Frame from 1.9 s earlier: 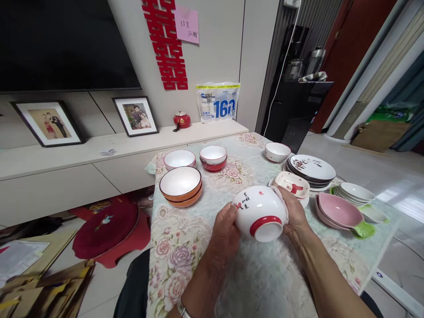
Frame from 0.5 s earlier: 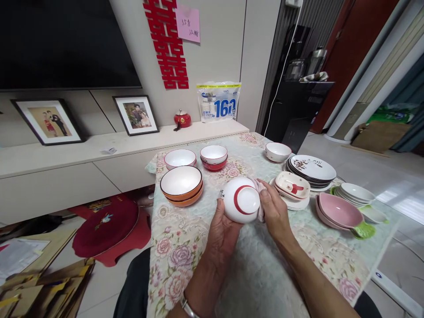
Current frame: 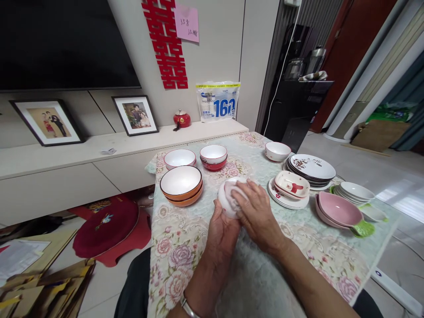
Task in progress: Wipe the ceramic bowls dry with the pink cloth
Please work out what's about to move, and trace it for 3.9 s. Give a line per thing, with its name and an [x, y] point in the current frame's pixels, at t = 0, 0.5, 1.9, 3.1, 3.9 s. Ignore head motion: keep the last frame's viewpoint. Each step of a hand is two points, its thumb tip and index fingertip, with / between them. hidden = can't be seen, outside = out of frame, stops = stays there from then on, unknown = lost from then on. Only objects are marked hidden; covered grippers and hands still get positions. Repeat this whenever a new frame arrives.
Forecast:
white bowl with red rim and floral print: [231, 198] [234, 198] [238, 202] stops
pink cloth: [233, 191] [247, 191] [252, 200] [271, 214] [243, 224]
left hand: [219, 198]/[229, 188] [218, 199]/[229, 187] [233, 198]/[237, 190] [224, 196]/[236, 188] [238, 201]/[234, 193]
right hand: [241, 209]/[232, 192] [246, 203]/[246, 185] [258, 201]/[253, 202] [263, 195]/[260, 197] [238, 226]/[237, 226]

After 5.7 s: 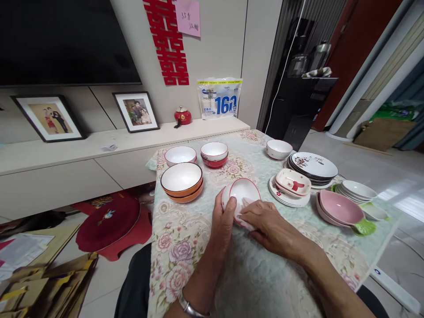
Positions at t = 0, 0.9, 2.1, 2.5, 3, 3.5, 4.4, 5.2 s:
white bowl with red rim and floral print: [241, 198] [242, 195] [245, 195] [236, 194] [253, 206] [257, 212] [257, 212] [252, 204]
pink cloth: hidden [243, 212] [248, 218] [244, 201] [262, 186] [261, 188] [272, 195] [265, 202]
left hand: [233, 197]/[228, 187] [237, 198]/[228, 189] [239, 198]/[225, 188] [228, 194]/[227, 188] [252, 205]/[243, 190] [265, 222]/[253, 193] [269, 226]/[250, 194] [260, 215]/[232, 186]

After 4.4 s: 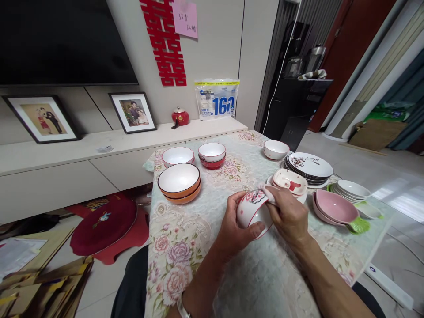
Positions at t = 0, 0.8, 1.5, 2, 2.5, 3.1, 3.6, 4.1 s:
white bowl with red rim and floral print: [254, 212] [249, 204] [247, 205] [231, 195] [231, 194] [255, 163] [277, 139] [278, 142]
pink cloth: [269, 195] [262, 202] [262, 201] [253, 222] [256, 220] [260, 218] stops
left hand: [265, 226]/[247, 194] [257, 215]/[229, 186] [247, 207]/[228, 187] [214, 192]/[218, 185] [214, 191]/[227, 185] [234, 195]/[236, 192] [249, 208]/[251, 204] [247, 207]/[251, 205]
right hand: [271, 198]/[264, 188] [258, 196]/[258, 197] [259, 196]/[259, 194] [261, 228]/[248, 209] [241, 218]/[235, 217] [262, 174]/[262, 179] [281, 146]/[282, 148] [281, 147]/[282, 148]

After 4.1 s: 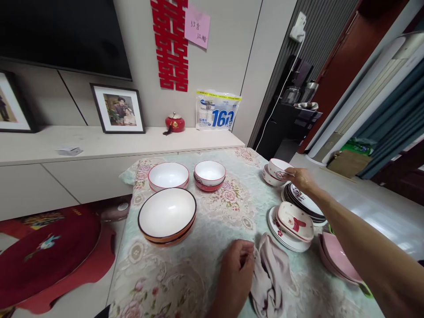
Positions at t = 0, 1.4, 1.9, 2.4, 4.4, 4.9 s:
orange bowl with white interior: [167, 215] [167, 215] [167, 215] [167, 215] [224, 199] [235, 226]
right hand: [284, 176]/[284, 177] [273, 170]/[274, 168] [282, 175]/[280, 177] [277, 172]/[276, 171] [228, 228]/[224, 230] [253, 251]/[243, 245]

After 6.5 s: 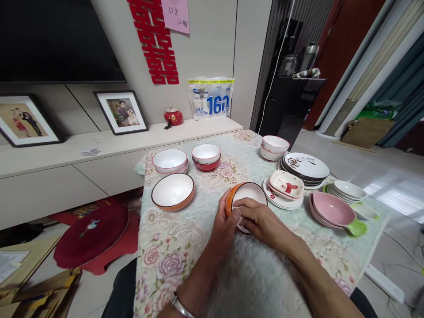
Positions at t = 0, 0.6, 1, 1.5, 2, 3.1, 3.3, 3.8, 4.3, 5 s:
pink cloth: [243, 223] [242, 214] [241, 209] [232, 220] [235, 218] [242, 206] [238, 218] [240, 209] [246, 195] [248, 192]
orange bowl with white interior: [245, 204] [239, 202] [231, 199] [231, 197] [229, 196] [230, 196] [230, 196] [229, 194] [227, 196] [246, 214]
left hand: [237, 206]/[233, 188] [237, 207]/[224, 187] [222, 199]/[217, 187] [225, 200]/[219, 186] [224, 200]/[217, 187] [226, 200]/[218, 187] [226, 202]/[218, 186] [226, 201]/[216, 187] [220, 199]/[217, 188] [246, 218]/[236, 192]
right hand: [242, 217]/[229, 219] [236, 219]/[227, 221] [244, 216]/[233, 220] [234, 222]/[224, 220] [239, 219]/[228, 218] [246, 215]/[234, 216] [237, 220]/[229, 220] [241, 217]/[230, 214] [260, 205]/[242, 195] [255, 199]/[245, 184]

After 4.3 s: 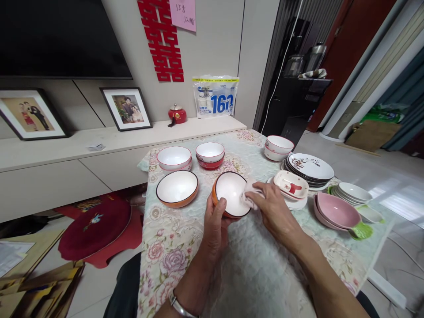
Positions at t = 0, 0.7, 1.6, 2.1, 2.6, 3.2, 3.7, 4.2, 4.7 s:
pink cloth: [250, 194] [254, 191] [262, 205] [259, 207] [261, 204] [258, 216] [256, 203] [252, 196] [237, 197]
orange bowl with white interior: [232, 194] [250, 212] [251, 204] [249, 211] [244, 209] [248, 214] [243, 210] [238, 208] [243, 208]
left hand: [225, 197]/[221, 186] [251, 217]/[241, 191] [256, 229]/[237, 190] [254, 224]/[236, 192] [249, 218]/[230, 187] [255, 224]/[232, 188] [243, 211]/[224, 188] [223, 196]/[230, 188] [226, 199]/[235, 190]
right hand: [264, 205]/[246, 194] [260, 198]/[250, 183] [255, 200]/[251, 186] [268, 204]/[260, 180] [258, 205]/[255, 179] [264, 204]/[256, 183] [257, 204]/[251, 184] [254, 206]/[263, 171] [241, 219]/[228, 219]

